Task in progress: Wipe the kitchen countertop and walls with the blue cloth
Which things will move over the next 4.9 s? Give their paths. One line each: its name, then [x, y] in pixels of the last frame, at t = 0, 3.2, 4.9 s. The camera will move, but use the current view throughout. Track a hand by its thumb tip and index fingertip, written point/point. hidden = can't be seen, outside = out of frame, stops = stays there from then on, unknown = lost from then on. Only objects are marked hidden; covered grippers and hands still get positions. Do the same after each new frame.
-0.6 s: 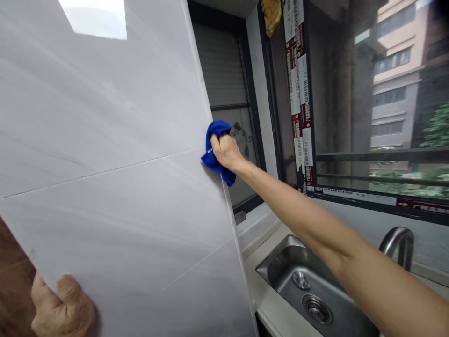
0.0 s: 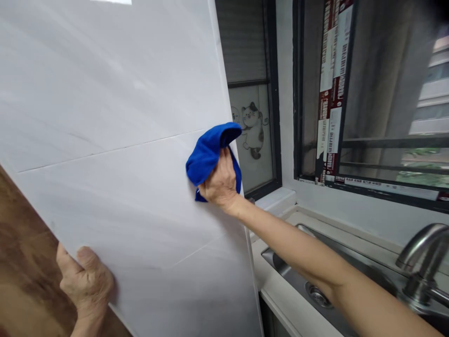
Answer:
blue cloth: [210, 157] [222, 271] outside
left hand: [86, 245]/[63, 239] [91, 255]/[72, 239] [85, 272]/[74, 242]
right hand: [190, 176]/[196, 154] [209, 292]/[210, 288] outside

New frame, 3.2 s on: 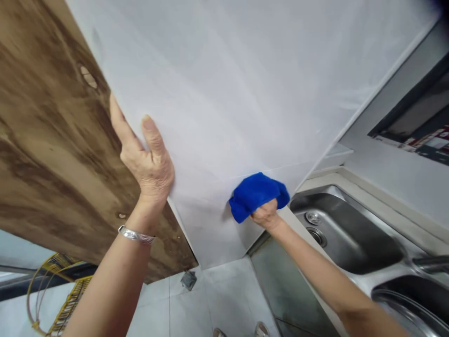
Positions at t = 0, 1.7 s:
blue cloth: [257, 195] [245, 243]
left hand: [147, 119]/[112, 94] [149, 134]/[115, 101]
right hand: [241, 206]/[240, 204] [241, 252]/[234, 257]

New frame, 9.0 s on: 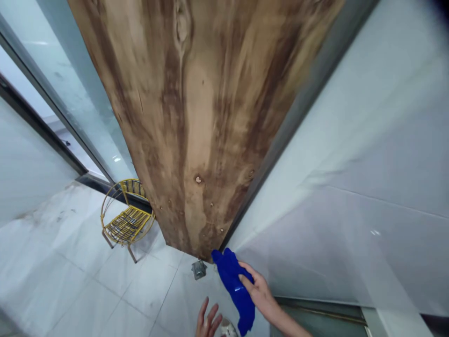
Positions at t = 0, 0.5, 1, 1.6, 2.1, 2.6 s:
blue cloth: [234, 286] [237, 296] [240, 309] [212, 282] hidden hidden

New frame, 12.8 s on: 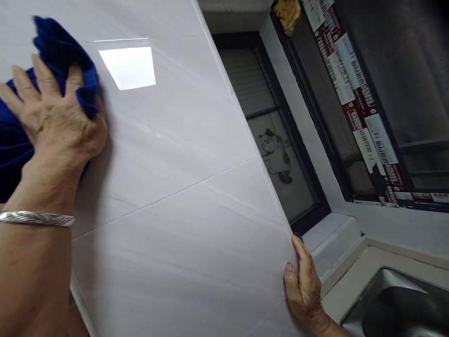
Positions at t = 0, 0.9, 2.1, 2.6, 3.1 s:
blue cloth: [46, 98] [215, 145] hidden hidden [221, 221]
left hand: [89, 97]/[72, 67] [258, 155]/[265, 138] unknown
right hand: [289, 266]/[296, 240] [291, 265]/[295, 238] outside/[341, 330] outside outside

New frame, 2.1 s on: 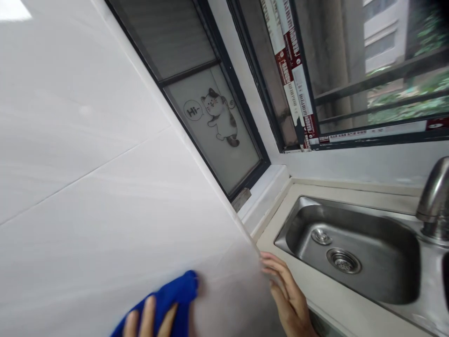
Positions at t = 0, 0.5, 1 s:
right hand: [272, 279]/[264, 263] [264, 305]/[253, 315] [271, 307]/[267, 324]

